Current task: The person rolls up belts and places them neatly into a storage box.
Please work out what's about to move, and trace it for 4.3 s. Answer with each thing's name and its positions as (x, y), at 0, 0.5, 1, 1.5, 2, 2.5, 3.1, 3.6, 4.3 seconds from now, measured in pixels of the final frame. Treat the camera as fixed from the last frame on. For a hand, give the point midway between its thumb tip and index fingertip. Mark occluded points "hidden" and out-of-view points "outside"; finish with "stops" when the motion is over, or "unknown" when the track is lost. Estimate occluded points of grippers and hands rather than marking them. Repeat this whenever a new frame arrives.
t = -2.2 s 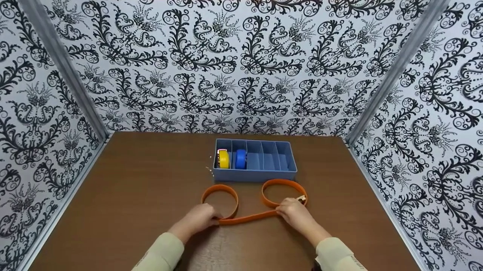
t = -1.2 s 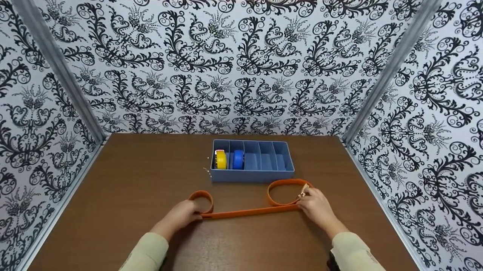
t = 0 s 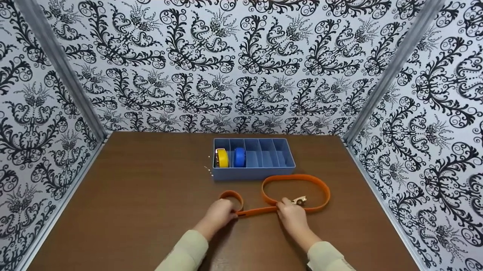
orange belt with gold buckle: (270, 207) (280, 206) (282, 206) (281, 207) (281, 206) (280, 205) (278, 205) (280, 201) (292, 195)
right hand: (280, 210) (255, 213) (253, 217) (253, 217) (253, 218) (255, 220) (265, 223) (268, 218) (269, 201)

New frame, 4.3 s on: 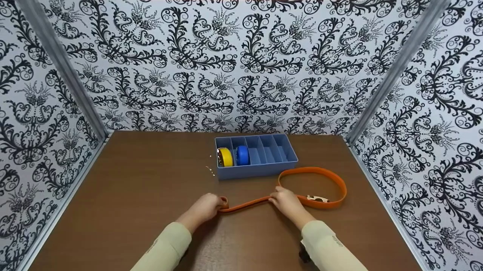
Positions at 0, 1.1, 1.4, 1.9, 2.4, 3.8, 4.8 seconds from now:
left hand: (224, 210) (231, 223) (231, 220) (236, 219) (246, 224) (237, 205) (240, 203)
right hand: (271, 201) (271, 201) (268, 200) (249, 208) (248, 219) (239, 212) (242, 212)

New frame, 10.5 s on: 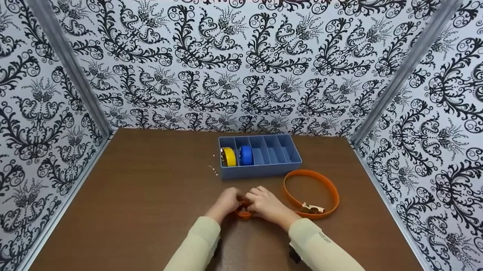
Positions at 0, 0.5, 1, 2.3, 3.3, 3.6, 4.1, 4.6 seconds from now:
orange belt with gold buckle: (289, 198) (288, 198) (287, 199) (283, 198) (283, 199) (281, 200) (278, 199) (276, 199)

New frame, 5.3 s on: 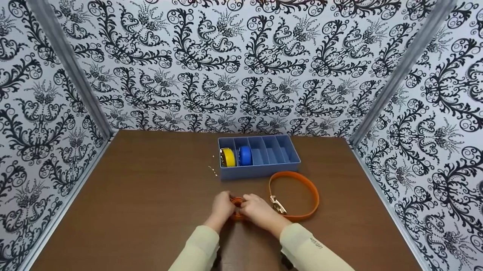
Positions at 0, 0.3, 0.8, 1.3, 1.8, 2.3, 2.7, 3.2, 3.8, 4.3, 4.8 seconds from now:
orange belt with gold buckle: (275, 199) (273, 199) (270, 199) (269, 199) (269, 199) (267, 199) (265, 199) (265, 198) (264, 199) stops

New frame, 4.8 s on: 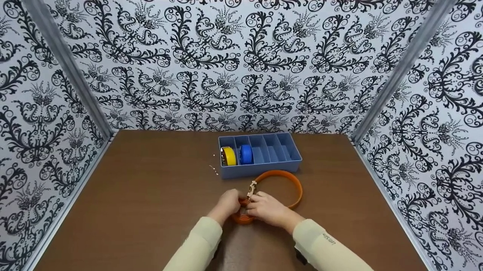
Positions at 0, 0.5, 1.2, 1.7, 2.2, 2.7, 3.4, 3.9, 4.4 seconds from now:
orange belt with gold buckle: (263, 198) (260, 198) (257, 199) (256, 199) (258, 198) (256, 199) (252, 203) (249, 202) (246, 201)
right hand: (249, 216) (244, 217) (243, 223) (245, 219) (246, 220) (244, 223) (249, 227) (247, 225) (240, 222)

